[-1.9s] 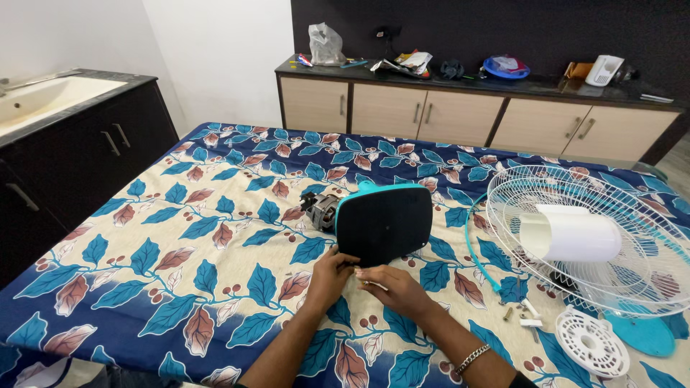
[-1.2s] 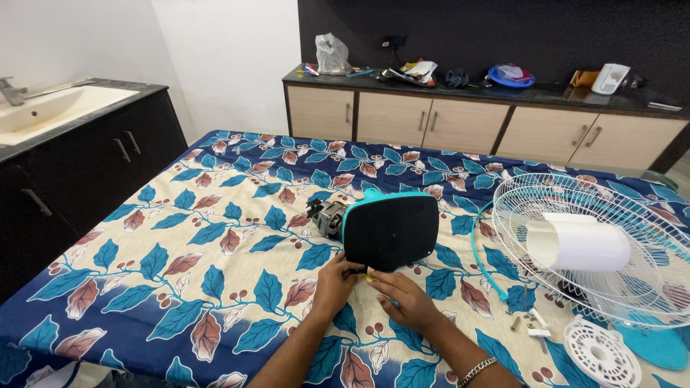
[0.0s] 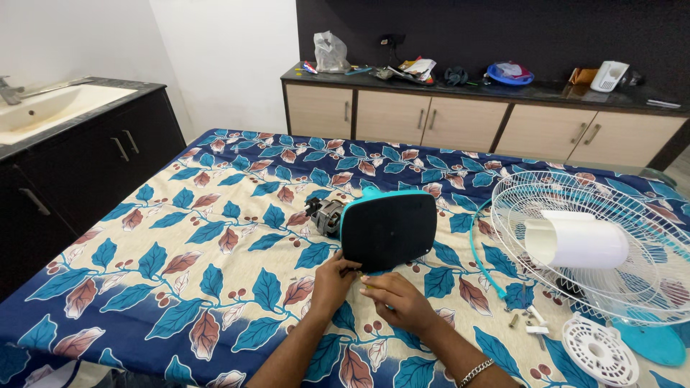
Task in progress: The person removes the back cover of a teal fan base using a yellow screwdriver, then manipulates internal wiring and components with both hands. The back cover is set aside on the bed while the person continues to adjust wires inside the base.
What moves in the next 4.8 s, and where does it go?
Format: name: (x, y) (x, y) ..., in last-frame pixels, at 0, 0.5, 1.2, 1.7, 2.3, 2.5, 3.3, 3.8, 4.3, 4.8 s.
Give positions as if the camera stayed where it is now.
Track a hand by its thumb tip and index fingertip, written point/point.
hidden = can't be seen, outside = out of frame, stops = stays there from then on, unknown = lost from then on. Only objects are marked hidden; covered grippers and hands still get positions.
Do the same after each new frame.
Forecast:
yellow screwdriver: (364, 281) (363, 280) (364, 283) (416, 268) (440, 250) (441, 250) (431, 255) stops
black plastic back cover: (389, 233) (387, 232) (388, 233) (386, 232) (386, 232) (382, 234) (370, 233) stops
teal fan base with motor: (382, 220) (381, 219) (381, 219) (380, 218) (380, 219) (377, 221) (368, 219) stops
left hand: (356, 273)/(357, 263) (357, 273)/(357, 262) (359, 273)/(356, 267) (358, 268)/(351, 264) (351, 270)/(353, 264) (347, 270)/(346, 264) (334, 264)/(328, 267) (337, 262)/(329, 272) (334, 265)/(328, 272) (288, 275)/(280, 279)
right hand: (376, 298)/(365, 290) (372, 297)/(367, 286) (369, 304)/(363, 293) (431, 250)/(421, 248) (426, 247)/(434, 240) (424, 249)/(432, 238) (413, 253)/(414, 252) stops

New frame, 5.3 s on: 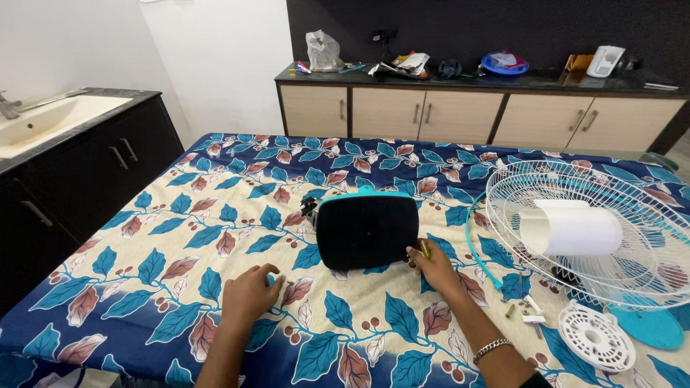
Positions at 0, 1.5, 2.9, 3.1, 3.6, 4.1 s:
yellow screwdriver: (424, 249) (425, 273) (413, 277) (417, 276) (416, 261) (414, 266)
left hand: (282, 278)/(275, 274) (395, 240)/(398, 191) (403, 221)/(384, 194) stops
right hand: (409, 248)/(411, 248) (416, 276)/(425, 268) (417, 268)/(404, 265) (418, 266)/(415, 268) (421, 275)/(417, 266) (420, 263)/(410, 270)

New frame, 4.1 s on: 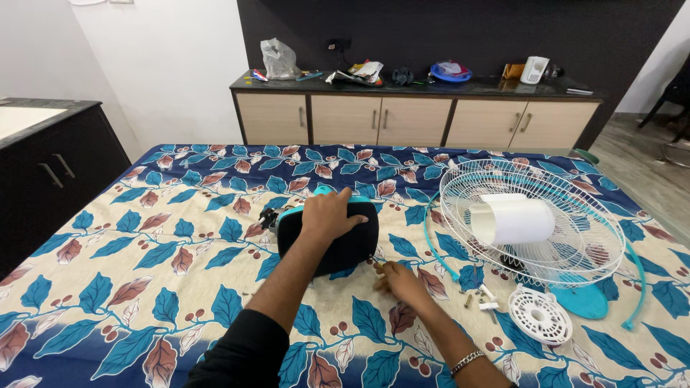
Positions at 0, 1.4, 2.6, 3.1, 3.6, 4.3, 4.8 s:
yellow screwdriver: (379, 267) (377, 272) (380, 258) (378, 254) (375, 258) (386, 257) (390, 253)
left hand: (367, 223)/(344, 201) (367, 222)/(344, 201) (367, 222)/(343, 201) (367, 222)/(344, 202) (366, 222)/(344, 201) (360, 221)/(348, 190) (368, 262)/(374, 256)
right hand: (385, 263)/(375, 271) (382, 268)/(369, 267) (377, 261)/(380, 260) (371, 262)/(373, 256) (371, 265)/(373, 256) (375, 262)/(378, 257) (382, 255)/(374, 248)

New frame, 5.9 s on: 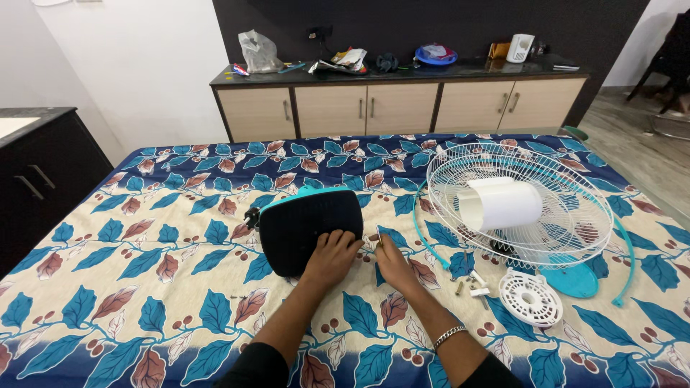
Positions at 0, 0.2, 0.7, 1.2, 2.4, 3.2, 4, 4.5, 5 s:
black plastic back cover: (310, 233) (311, 233) (310, 233) (312, 232) (314, 234) (314, 234) (325, 226) (325, 235) (320, 241)
left hand: (354, 256)/(360, 242) (354, 255)/(358, 246) (353, 249)/(351, 244) (354, 242)/(353, 236) (224, 287)/(223, 285) (256, 264)/(243, 247) (288, 249)/(274, 246) (284, 249)/(278, 255) (281, 266)/(269, 265)
right hand: (378, 246)/(371, 238) (374, 244)/(371, 230) (370, 245)/(368, 240) (371, 246)/(369, 244) (367, 255)/(367, 253) (381, 236)/(377, 244) (370, 233)/(369, 225) (362, 241)/(372, 238) (372, 238)/(375, 235)

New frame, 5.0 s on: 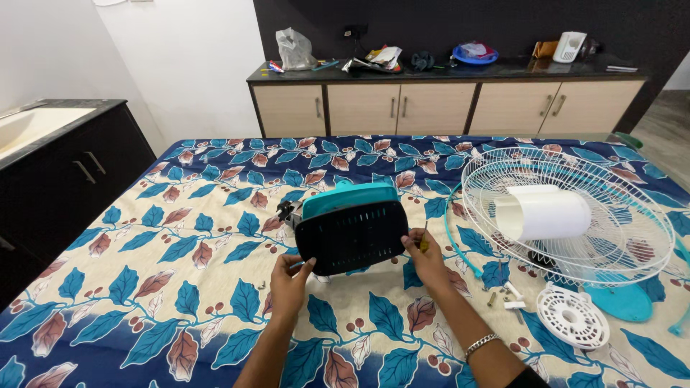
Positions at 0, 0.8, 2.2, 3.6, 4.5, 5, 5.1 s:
yellow screwdriver: (422, 244) (416, 264) (415, 260) (411, 263) (414, 256) (410, 261) (408, 262)
black plastic back cover: (353, 238) (361, 303) (364, 304) (364, 305) (364, 303) (353, 307) (346, 308)
small metal screws: (261, 286) hidden hidden (323, 282) (141, 300) stops
left hand: (313, 260)/(302, 259) (283, 286)/(286, 275) (266, 290)/(267, 282) (317, 290)/(322, 281) (317, 306)/(301, 290) (304, 300)/(298, 291) (297, 298)/(291, 288)
right hand: (404, 237)/(407, 235) (411, 275)/(404, 272) (401, 265)/(399, 260) (398, 270)/(398, 264) (403, 274)/(406, 264) (397, 277)/(409, 275) (394, 277)/(404, 275)

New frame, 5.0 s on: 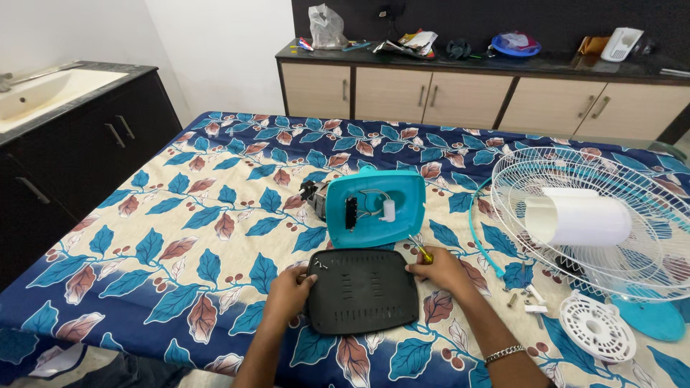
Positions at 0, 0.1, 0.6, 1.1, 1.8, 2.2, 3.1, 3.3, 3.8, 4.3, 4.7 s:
yellow screwdriver: (424, 253) (421, 254) (424, 252) (425, 253) (421, 253) (426, 246) (415, 239) (405, 246) (406, 256) (398, 261) (392, 262)
black plastic back cover: (362, 291) (355, 291) (264, 283) (195, 287) (195, 288) (186, 289) stops
teal fan base with motor: (373, 208) (373, 208) (373, 208) (373, 208) (373, 208) (373, 208) (367, 218) (373, 214) (370, 215) (368, 220) (368, 221)
left hand: (314, 278)/(309, 269) (308, 276)/(302, 265) (224, 267)/(220, 260) (160, 266)/(153, 260) (171, 255)/(167, 253) (208, 234)/(200, 228) (327, 239)/(314, 214) (350, 236)/(345, 216) (375, 233)/(374, 227) (375, 238)/(374, 233) (376, 241)/(374, 236)
right hand: (408, 268)/(421, 267) (405, 267)/(415, 266) (406, 258)/(411, 262) (410, 253)/(409, 261) (406, 257)/(410, 264) (413, 252)/(415, 253) (408, 243)/(410, 230) (400, 248)/(401, 241) (396, 257)/(405, 250) (389, 261)/(398, 255) (383, 265)/(390, 256)

